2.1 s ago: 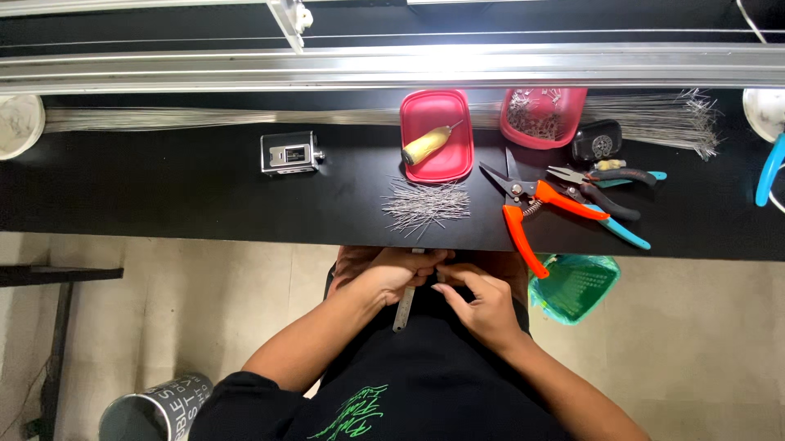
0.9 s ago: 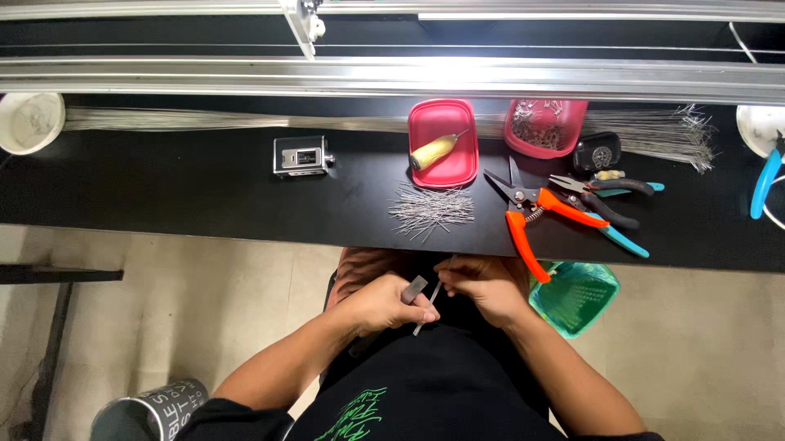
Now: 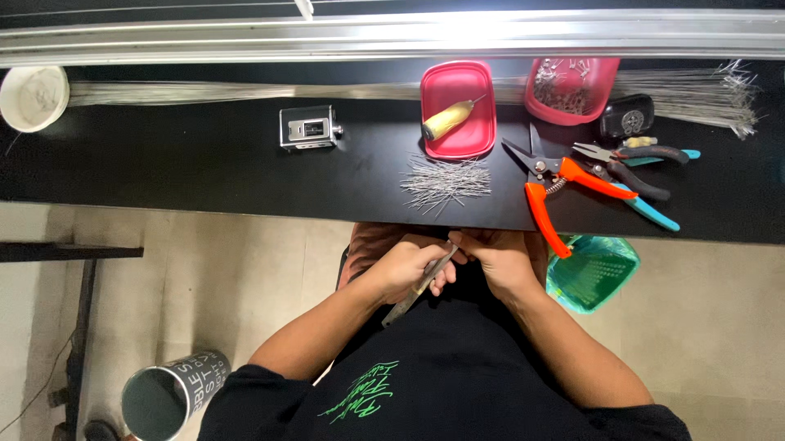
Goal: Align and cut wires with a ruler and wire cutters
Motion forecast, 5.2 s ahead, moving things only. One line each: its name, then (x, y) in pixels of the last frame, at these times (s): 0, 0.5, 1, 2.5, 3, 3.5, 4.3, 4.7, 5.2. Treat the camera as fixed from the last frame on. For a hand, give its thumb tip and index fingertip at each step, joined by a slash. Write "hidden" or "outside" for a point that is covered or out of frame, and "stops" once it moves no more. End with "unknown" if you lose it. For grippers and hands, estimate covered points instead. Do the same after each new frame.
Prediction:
small steel ruler: (420, 285) (420, 286) (402, 288) (393, 312) (389, 317) (390, 316) (392, 206) (373, 222) (390, 247)
small bundle of thin wires: (442, 262) (443, 264) (437, 239) (444, 253) (441, 254) (442, 252) (446, 265) (446, 265) (441, 241)
orange-handled wire cutters: (551, 184) (551, 184) (551, 184) (469, 300) (456, 295) (458, 294) (580, 200) (563, 177) (558, 181)
left hand: (449, 250)/(454, 274) (453, 250)/(459, 262) (436, 249)/(442, 260) (427, 279)/(438, 296) (425, 278)/(433, 288) (424, 284)/(433, 291) (459, 197)/(475, 191) (456, 216)/(474, 192) (452, 257)/(435, 231)
right hand: (445, 232)/(455, 241) (442, 234)/(451, 243) (453, 269)/(466, 281) (467, 313)/(448, 297) (448, 302)/(434, 284) (441, 307)/(434, 295) (555, 234)/(581, 178) (530, 196)/(558, 155) (515, 197)/(554, 155)

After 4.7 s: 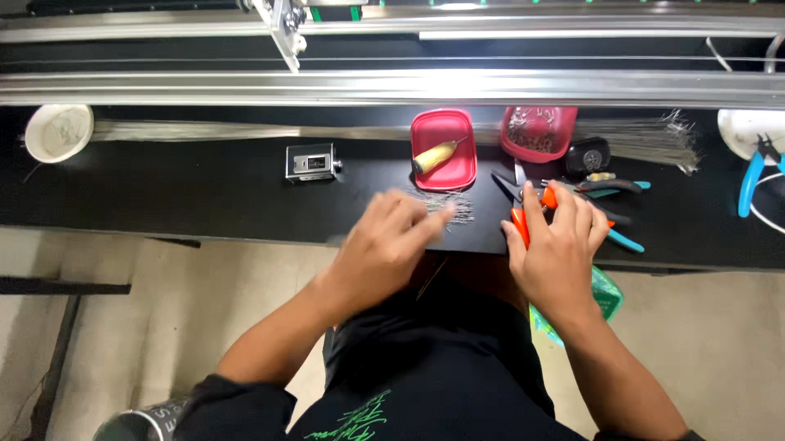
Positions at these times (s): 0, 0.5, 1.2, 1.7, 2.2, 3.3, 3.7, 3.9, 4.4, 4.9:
small steel ruler: (365, 240) (381, 269) (395, 294) (394, 275) (396, 268) (389, 278) (398, 292) (397, 291) (403, 310) (408, 309)
small bundle of thin wires: (430, 279) (429, 270) (423, 281) (427, 279) (424, 272) (417, 283) (425, 299) (426, 301) (425, 285) (428, 283)
left hand: (438, 235)/(453, 214) (439, 285)/(423, 261) (436, 268)/(432, 267) (438, 262)/(433, 260) (432, 274)/(427, 269) (423, 294)/(419, 291) (427, 317)/(423, 311) (427, 318)/(423, 310) (432, 274)/(440, 287) (437, 272)/(440, 284)
right hand: (505, 223)/(526, 188) (491, 222)/(521, 187) (437, 298)/(431, 291) (428, 290)/(422, 288) (428, 297)/(421, 294) (423, 298)/(430, 282) (429, 271)/(428, 269) (429, 271)/(431, 268) (435, 260)/(442, 267) (432, 259)/(434, 264)

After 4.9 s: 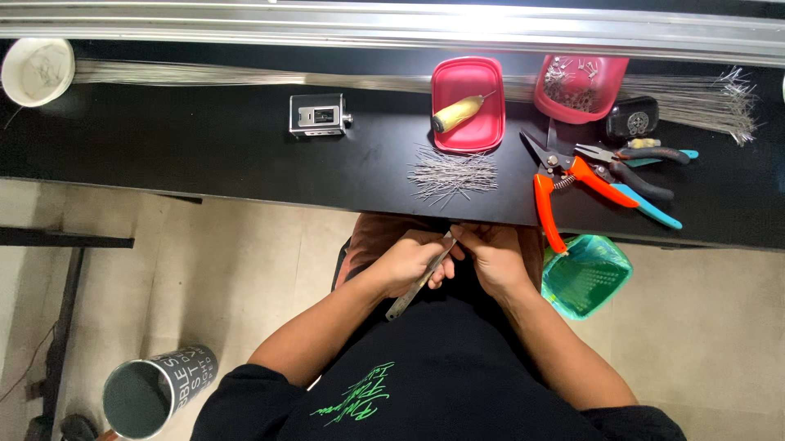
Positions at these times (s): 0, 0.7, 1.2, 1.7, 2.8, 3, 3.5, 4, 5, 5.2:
small steel ruler: (421, 278) (396, 278) (395, 291) (363, 297) (377, 320) (379, 315) (383, 317) (396, 305) (392, 315) (391, 317)
small bundle of thin wires: (443, 252) (436, 233) (437, 252) (405, 247) (427, 276) (426, 273) (430, 271) (440, 265) (431, 271) (433, 268)
orange-handled wire cutters: (562, 181) (562, 181) (561, 183) (548, 287) (443, 228) (428, 220) (505, 313) (465, 296) stops
left hand: (453, 240)/(456, 254) (432, 239)/(432, 261) (426, 263)/(428, 285) (396, 261)/(401, 281) (416, 285)/(418, 309) (416, 282)/(418, 302) (420, 278)/(420, 300) (431, 276)/(436, 295) (428, 282)/(434, 293) (427, 284)/(433, 295)
right hand: (448, 227)/(451, 232) (465, 260)/(462, 270) (525, 201)/(572, 154) (531, 290)/(519, 241) (414, 204)/(410, 194) (421, 221)/(434, 209) (504, 321)/(486, 293) (470, 315)/(440, 286) (453, 308)/(440, 298) (454, 313)/(440, 302)

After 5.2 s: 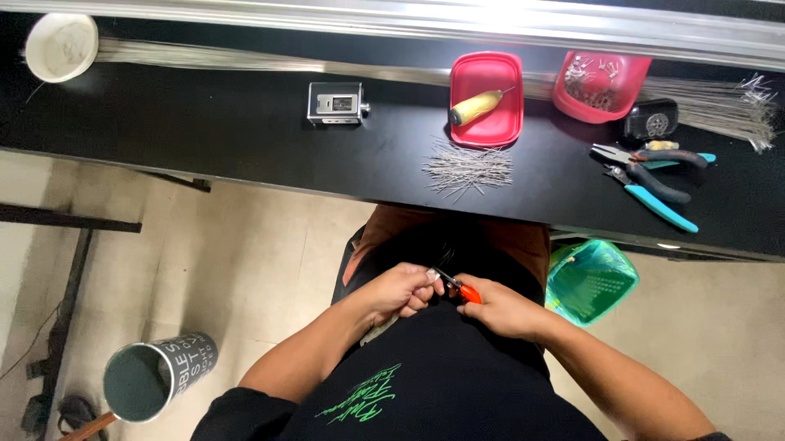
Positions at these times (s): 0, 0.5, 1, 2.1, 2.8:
small steel ruler: (397, 307) (400, 257) (405, 178) hidden hidden
small bundle of thin wires: (442, 261) (450, 258) (461, 253) (447, 257) (451, 257)
orange-handled wire cutters: (467, 293) (577, 236) (574, 176) stops
left hand: (434, 277)/(440, 288) (458, 236)/(461, 235) (480, 169)/(501, 144) (443, 268)/(437, 263) (442, 274)/(442, 256)
right hand: (460, 307)/(447, 295) (556, 262)/(547, 203) (536, 185)/(562, 142) (461, 259)/(457, 254) (454, 262)/(447, 259)

